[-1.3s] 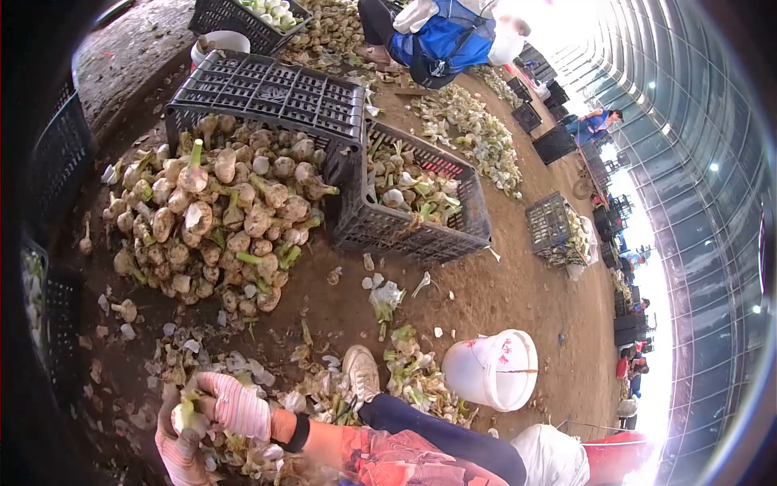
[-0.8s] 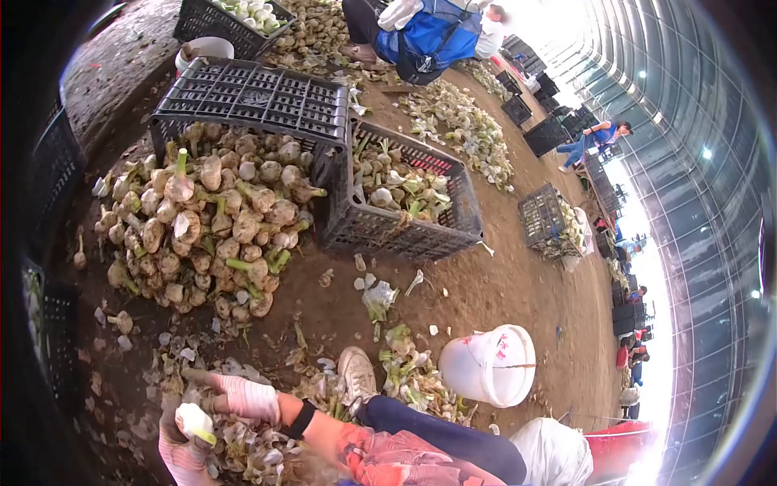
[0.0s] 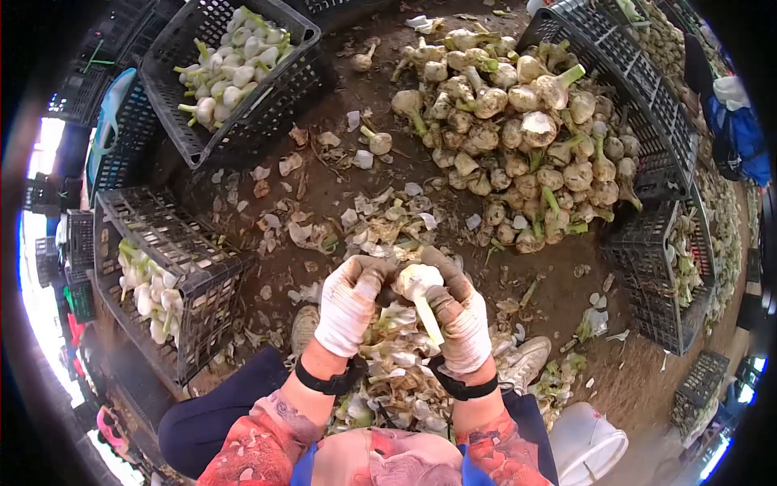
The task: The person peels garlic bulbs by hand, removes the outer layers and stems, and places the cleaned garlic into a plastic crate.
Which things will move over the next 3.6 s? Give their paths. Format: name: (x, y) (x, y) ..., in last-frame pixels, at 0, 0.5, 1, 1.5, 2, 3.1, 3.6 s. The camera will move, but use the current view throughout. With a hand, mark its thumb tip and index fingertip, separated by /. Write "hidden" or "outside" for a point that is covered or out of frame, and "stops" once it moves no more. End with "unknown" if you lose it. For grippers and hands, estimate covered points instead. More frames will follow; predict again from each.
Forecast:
white garlic bulb with green stem: (419, 284) (411, 290) (405, 283) (398, 272) (255, 288) hidden hidden
left hand: (385, 274)/(395, 271) (378, 270)/(381, 274) (364, 255)/(369, 251) (371, 257)/(376, 263) (360, 254)/(371, 249) (428, 305)/(404, 233) (414, 300)/(397, 245)
right hand: (430, 291)/(424, 257) (425, 298)/(416, 266) (408, 304)/(412, 261) (403, 301)/(397, 269) (326, 309)/(322, 251) (418, 275)/(423, 250) (420, 287)/(419, 272)

